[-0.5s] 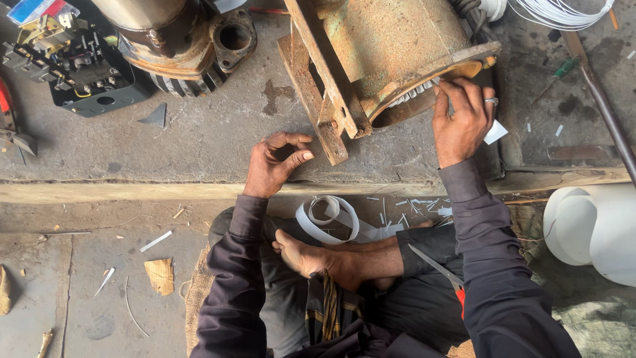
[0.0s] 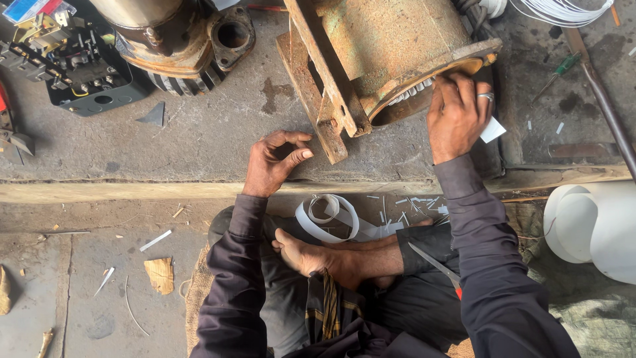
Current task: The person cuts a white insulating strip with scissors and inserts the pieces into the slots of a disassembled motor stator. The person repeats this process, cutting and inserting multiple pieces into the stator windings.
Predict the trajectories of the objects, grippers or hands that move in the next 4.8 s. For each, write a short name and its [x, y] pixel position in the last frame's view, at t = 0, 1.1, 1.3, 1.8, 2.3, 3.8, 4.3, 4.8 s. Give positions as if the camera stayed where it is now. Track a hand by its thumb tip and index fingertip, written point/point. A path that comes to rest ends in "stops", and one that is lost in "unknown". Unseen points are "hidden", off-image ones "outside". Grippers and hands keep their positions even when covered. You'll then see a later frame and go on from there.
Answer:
folded white insulating piece: [492, 129] [447, 91] [450, 95] [450, 99] [451, 103] [441, 94] [442, 102] [432, 88]
right hand: [438, 87]/[439, 77] [434, 106]/[455, 77] [444, 113]/[462, 84] [436, 88]/[445, 70] [460, 122]/[461, 107] [446, 117]/[456, 96] [455, 123]/[457, 109] [442, 93]/[441, 82]

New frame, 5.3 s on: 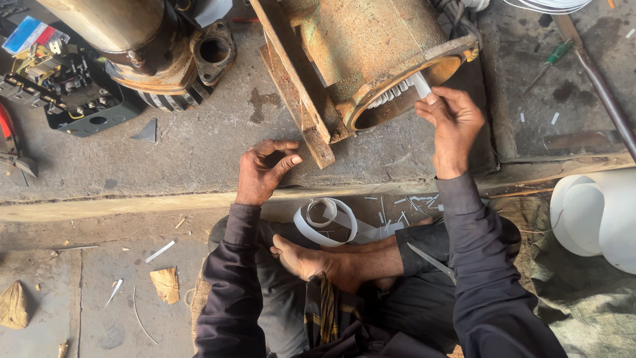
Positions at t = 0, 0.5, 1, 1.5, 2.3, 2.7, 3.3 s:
left hand: [301, 160]/[296, 146] [300, 160]/[294, 146] [298, 160]/[293, 146] [297, 160]/[293, 146] [301, 160]/[297, 145] [301, 160]/[297, 146] [297, 147]/[291, 136]
right hand: [431, 94]/[434, 87] [426, 90]/[446, 78] [421, 81]/[460, 57] [416, 76]/[457, 55] [423, 72]/[459, 52] [444, 140]/[460, 128] [345, 236]/[341, 223]

